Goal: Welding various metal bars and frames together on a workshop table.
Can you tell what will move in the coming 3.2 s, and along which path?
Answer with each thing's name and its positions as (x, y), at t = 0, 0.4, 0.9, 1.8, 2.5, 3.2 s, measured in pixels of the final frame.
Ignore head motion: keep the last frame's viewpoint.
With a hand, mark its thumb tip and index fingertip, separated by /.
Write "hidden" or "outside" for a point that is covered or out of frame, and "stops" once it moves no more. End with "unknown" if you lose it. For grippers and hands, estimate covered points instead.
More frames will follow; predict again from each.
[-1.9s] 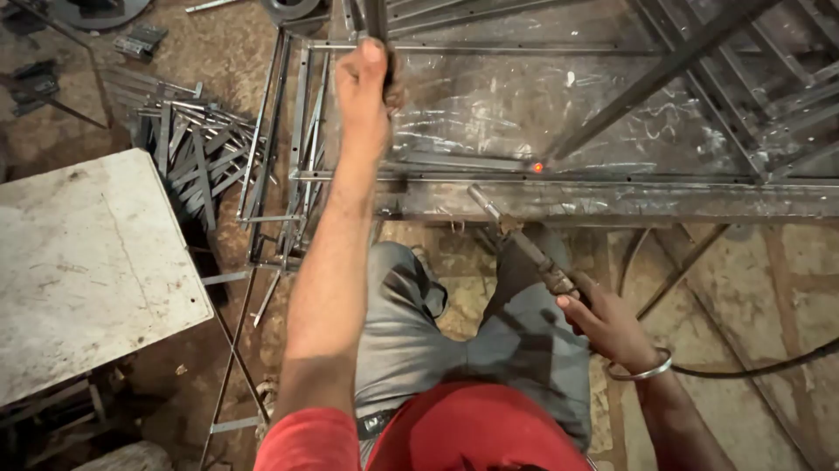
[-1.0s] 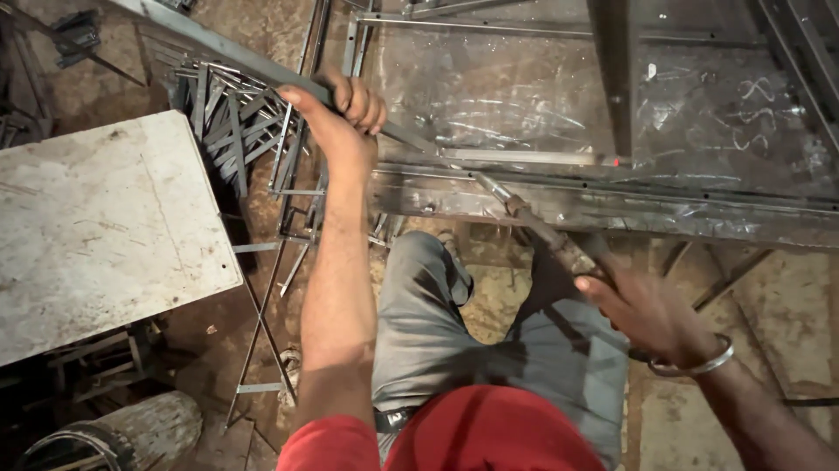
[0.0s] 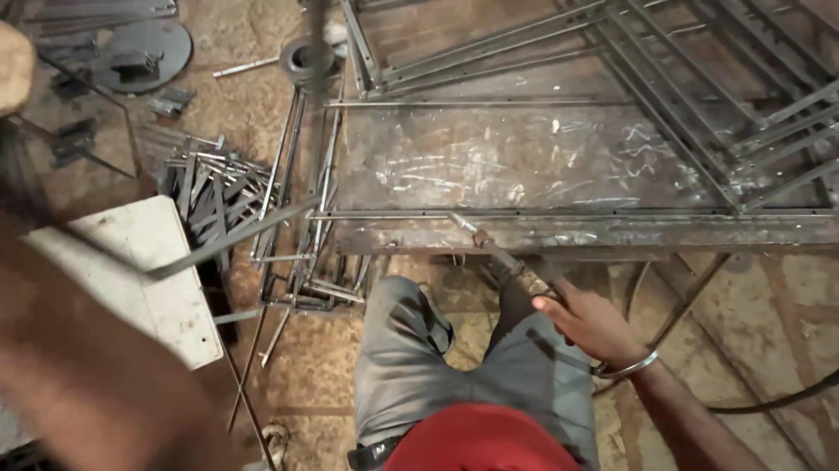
welding torch: (514, 268) (511, 275) (510, 275) (526, 288) (538, 292) (547, 284)
rectangular metal frame: (197, 170) (279, 122) (276, 106) (369, 107) (414, 146) (358, 151)
left hand: (176, 78)/(244, 99) (144, 45)/(230, 71) (155, 144)/(222, 155) outside/(267, 29) (327, 83)/(402, 144) (165, 121)/(257, 135)
right hand: (538, 302)/(550, 297) (532, 306)/(541, 310) (531, 303)/(545, 302) (545, 322)/(548, 326) (559, 331)/(561, 334) (564, 322)/(565, 327)

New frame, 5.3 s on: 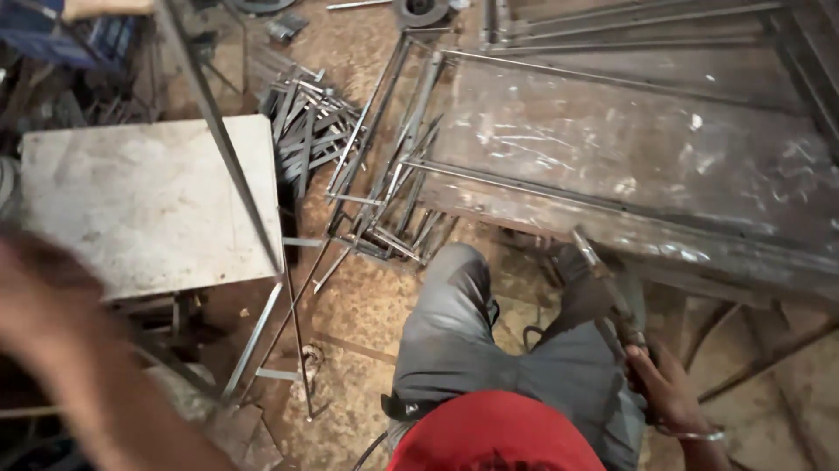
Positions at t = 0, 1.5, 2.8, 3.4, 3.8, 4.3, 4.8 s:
welding torch: (613, 298) (614, 328) (666, 355) (675, 353) (687, 358) (673, 337) (659, 328)
rectangular metal frame: (144, 222) (348, 110) stops
rectangular metal frame: (738, 13) (738, 13) (624, 73) (601, 56) (573, 53) (556, 50) (657, 82)
left hand: (53, 240)/(75, 270) (443, 74)/(438, 67) (473, 145)/(467, 160) (538, 128)/(505, 126) (597, 101)/(568, 120) outside (556, 33)/(557, 76)
right hand: (632, 348)/(628, 356) (615, 369)/(615, 369) (655, 394)/(645, 389) (661, 391)/(639, 395) (664, 397)/(641, 402) (657, 373)/(643, 377) (650, 372)/(638, 366)

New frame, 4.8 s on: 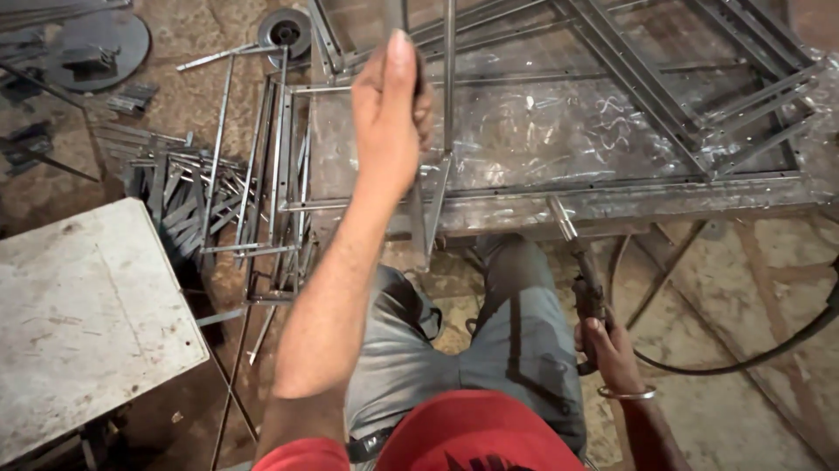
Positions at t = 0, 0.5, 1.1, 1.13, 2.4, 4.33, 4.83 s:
welding torch: (586, 277) (577, 269) (544, 223) (543, 222) (547, 273) (522, 267) (529, 270)
rectangular metal frame: (426, 65) (510, 137) (501, 166) (498, 166) (413, 63) (294, 7) (347, 135)
left hand: (399, 43)/(415, 81) (553, 234)/(552, 235) (561, 298)/(542, 286) (557, 298)/(541, 283) (243, 30)/(280, 63) outside (323, 106)/(270, 94)
right hand: (591, 318)/(581, 317) (587, 293)/(583, 296) (570, 271)/(572, 266) (570, 278)/(573, 269) (567, 314)/(567, 322) (543, 300)/(541, 293) (553, 306)/(551, 305)

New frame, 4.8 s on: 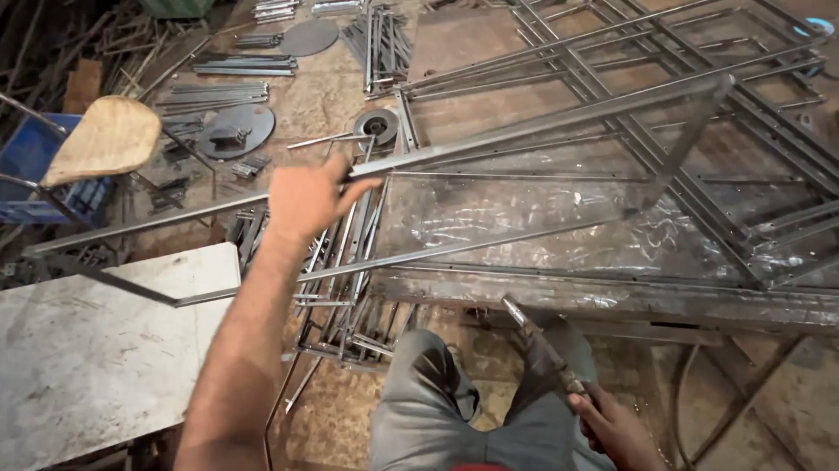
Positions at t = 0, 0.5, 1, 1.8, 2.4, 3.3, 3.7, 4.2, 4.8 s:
welding torch: (551, 355) (546, 362) (657, 312) (667, 283) (539, 313) (557, 292) (534, 287) (530, 278) (517, 273)
rectangular metal frame: (393, 209) (384, 225) (381, 229) (410, 241) (417, 144) (554, 223) (502, 214) (514, 224) (525, 226)
left hand: (378, 185)/(339, 172) (411, 195)/(369, 192) (377, 185)/(372, 193) (438, 207)/(434, 194) (455, 161)/(469, 171) (591, 314)/(561, 312) (536, 296)/(519, 293) (546, 338)/(519, 334) (556, 349)/(528, 345)
right hand: (571, 396)/(571, 396) (564, 399)/(565, 394) (659, 359)/(652, 351) (665, 333)/(654, 332) (548, 354)/(552, 356) (587, 351)/(583, 344) (565, 340)/(567, 347) (543, 310)/(560, 303) (526, 303)/(545, 294)

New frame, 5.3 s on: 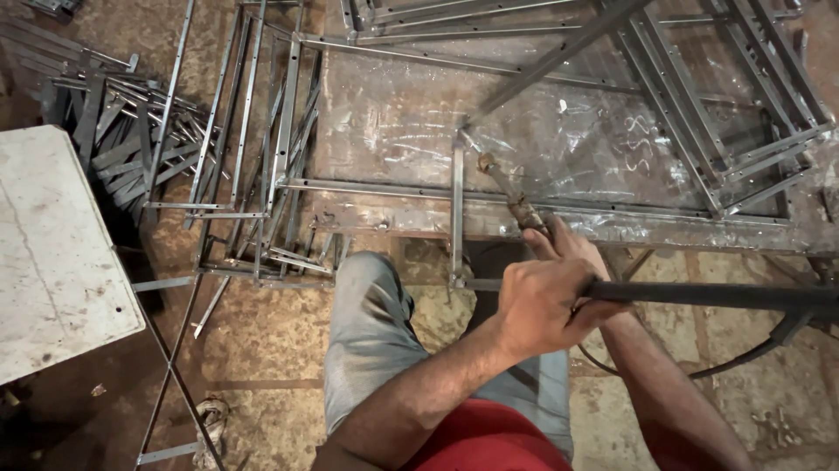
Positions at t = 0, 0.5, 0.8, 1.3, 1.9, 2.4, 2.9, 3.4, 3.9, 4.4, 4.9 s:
rectangular metal frame: (596, 157) (577, 151) (567, 144) (560, 141) (564, 139) (567, 140) stops
left hand: (626, 309)/(583, 297) (613, 293)/(586, 279) (611, 294)/(583, 273) (610, 290)/(572, 277) (604, 288)/(579, 269) (610, 292)/(568, 285) (615, 293)/(585, 278) (610, 295)/(566, 288) (613, 296)/(574, 285) stops
right hand: (530, 240)/(547, 226) (558, 249)/(540, 229) (563, 241)/(544, 229) (534, 243)/(547, 215) (540, 234)/(539, 217) (528, 231)/(536, 231) (526, 234)/(534, 226) (529, 235)/(534, 221) (525, 230)/(529, 221) (524, 231)/(533, 227) (525, 246)/(535, 219)

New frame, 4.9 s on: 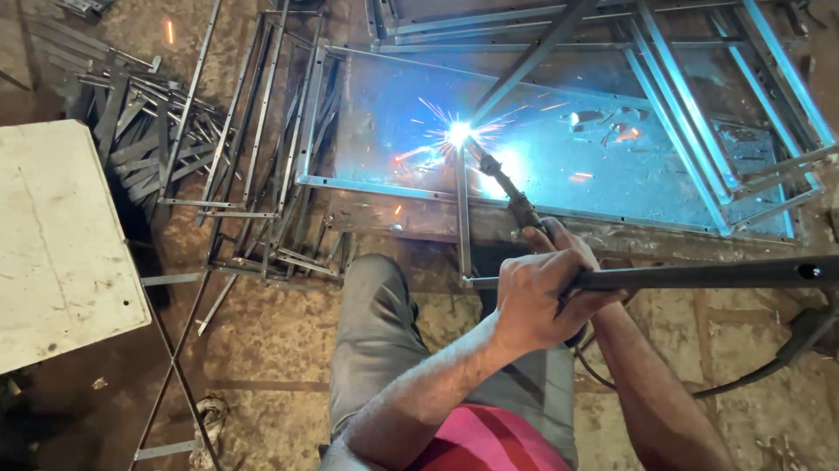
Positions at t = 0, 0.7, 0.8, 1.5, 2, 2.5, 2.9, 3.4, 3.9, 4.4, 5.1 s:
welding torch: (518, 203) (523, 205) (523, 204) (526, 203) (527, 200) (524, 241) (515, 260) (489, 272) (482, 277) (487, 278) (487, 266)
rectangular metal frame: (585, 148) (588, 147) (587, 147) (585, 144) (575, 119) (531, 44) (528, 38) (426, 25) (418, 29) outside outside
left hand: (618, 297)/(584, 282) (618, 296)/(580, 284) (617, 298)/(578, 287) (610, 292)/(579, 282) (543, 250)/(535, 237) (416, 33)/(415, 70) outside/(401, 37) (299, 16)/(349, 54) (310, 37)/(358, 66) outside/(305, 43) (66, 318)/(70, 350)
right hand: (532, 250)/(542, 224) (538, 236)/(543, 239) (538, 236)/(543, 237) (534, 233)/(541, 238) (550, 253)/(545, 256) (542, 274)/(541, 262) (537, 295)/(538, 277) (513, 303)/(518, 277) (507, 307)/(513, 279) (511, 310)/(517, 281) (513, 302)/(518, 279)

